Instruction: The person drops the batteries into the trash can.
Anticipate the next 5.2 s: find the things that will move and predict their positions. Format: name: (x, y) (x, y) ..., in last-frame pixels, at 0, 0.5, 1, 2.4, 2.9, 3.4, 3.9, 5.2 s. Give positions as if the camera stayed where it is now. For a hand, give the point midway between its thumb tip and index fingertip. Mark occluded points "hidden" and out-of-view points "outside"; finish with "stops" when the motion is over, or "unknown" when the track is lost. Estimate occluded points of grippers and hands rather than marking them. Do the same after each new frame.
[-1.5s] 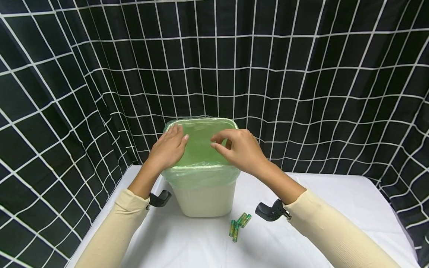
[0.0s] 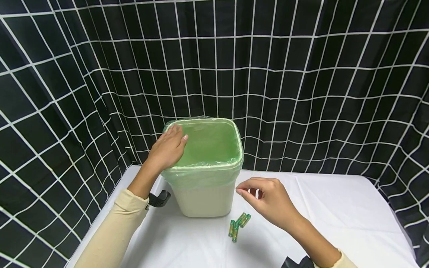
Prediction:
green and gold battery: (245, 220) (245, 220) (245, 220) (245, 220) (245, 225) (246, 233) (246, 237) (232, 213)
right hand: (245, 186) (247, 197) (249, 204) (253, 210) (252, 216) (254, 224) (255, 229) (243, 208)

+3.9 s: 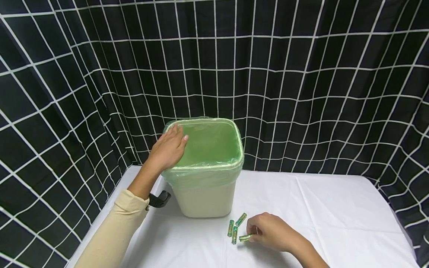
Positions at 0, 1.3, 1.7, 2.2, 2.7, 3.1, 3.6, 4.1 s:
green and gold battery: (246, 237) (233, 213) (225, 199) (216, 184) (216, 160) (215, 151) (214, 144) hidden
right hand: (256, 229) (244, 209) (236, 195) (229, 180) (228, 159) (227, 151) (225, 144) (222, 140)

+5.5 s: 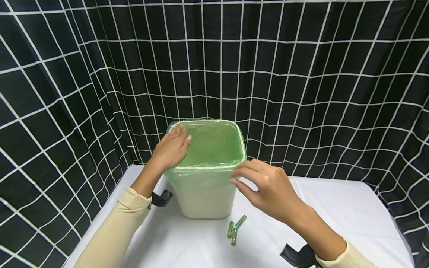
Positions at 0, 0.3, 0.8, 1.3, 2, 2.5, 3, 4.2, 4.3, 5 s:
right hand: (240, 175) (241, 185) (242, 197) (244, 204) (251, 207) (250, 208) (247, 213) (250, 218) (250, 217) (245, 213)

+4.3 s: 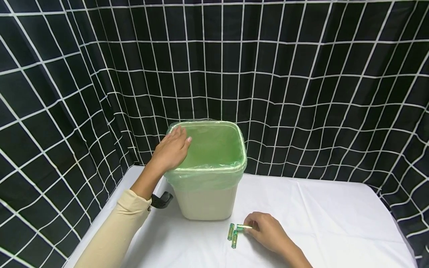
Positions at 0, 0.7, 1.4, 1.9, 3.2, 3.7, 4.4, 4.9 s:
green and gold battery: (244, 227) (239, 222) (239, 220) (238, 215) (229, 158) (224, 143) hidden hidden
right hand: (251, 219) (246, 215) (246, 213) (247, 207) (239, 155) (233, 143) (230, 138) (237, 145)

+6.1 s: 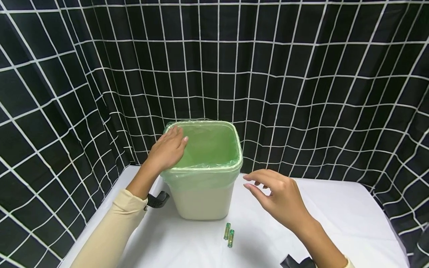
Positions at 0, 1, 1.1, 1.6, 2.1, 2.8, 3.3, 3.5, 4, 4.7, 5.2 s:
green and gold battery: (231, 238) (231, 238) (231, 238) (231, 238) (232, 239) (234, 241) (239, 247) (240, 252) (242, 248) (246, 230) (243, 217)
right hand: (252, 178) (250, 203) (248, 206) (242, 220) (238, 228) (238, 233) (242, 240) (244, 244) (249, 241) (249, 224) (249, 213)

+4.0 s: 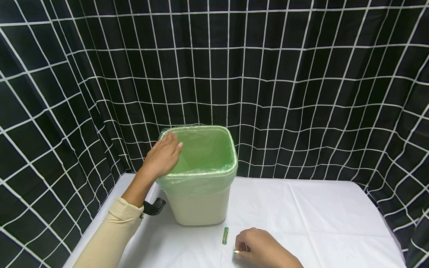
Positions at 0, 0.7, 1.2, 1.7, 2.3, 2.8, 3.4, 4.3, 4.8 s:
green and gold battery: (239, 252) (242, 233) (238, 220) (231, 204) (220, 179) (210, 160) (207, 150) hidden hidden
right hand: (247, 244) (246, 227) (245, 216) (238, 201) (227, 179) (218, 163) (214, 152) (220, 154) (230, 168)

